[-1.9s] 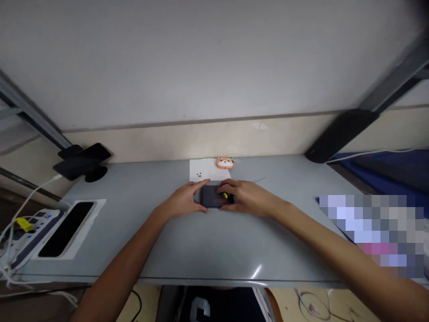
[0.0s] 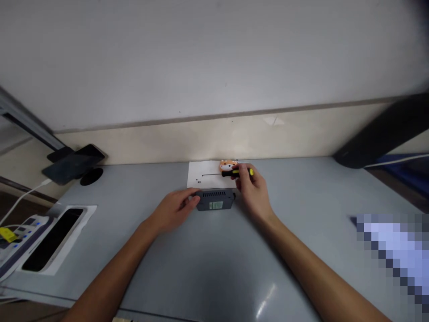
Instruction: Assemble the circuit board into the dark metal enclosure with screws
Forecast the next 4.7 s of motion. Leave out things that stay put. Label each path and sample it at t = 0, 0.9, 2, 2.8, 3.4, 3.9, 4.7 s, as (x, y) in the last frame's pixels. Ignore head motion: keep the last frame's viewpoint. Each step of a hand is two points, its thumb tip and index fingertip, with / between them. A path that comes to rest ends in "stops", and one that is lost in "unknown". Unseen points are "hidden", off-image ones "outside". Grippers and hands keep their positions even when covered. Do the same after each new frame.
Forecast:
black and yellow screwdriver: (233, 173) (234, 181) (239, 178) (227, 177) (227, 178) (233, 175) (223, 179)
left hand: (200, 198)/(204, 196) (198, 206)/(202, 197) (199, 203)/(204, 205) (201, 202)/(201, 204) (202, 208)/(201, 207) (197, 203)/(199, 202) (194, 187)/(195, 184)
right hand: (241, 164)/(233, 170) (247, 161)/(238, 175) (255, 159)/(242, 173) (234, 169)/(227, 173) (235, 168)/(227, 174) (244, 163)/(235, 172) (232, 170)/(224, 175)

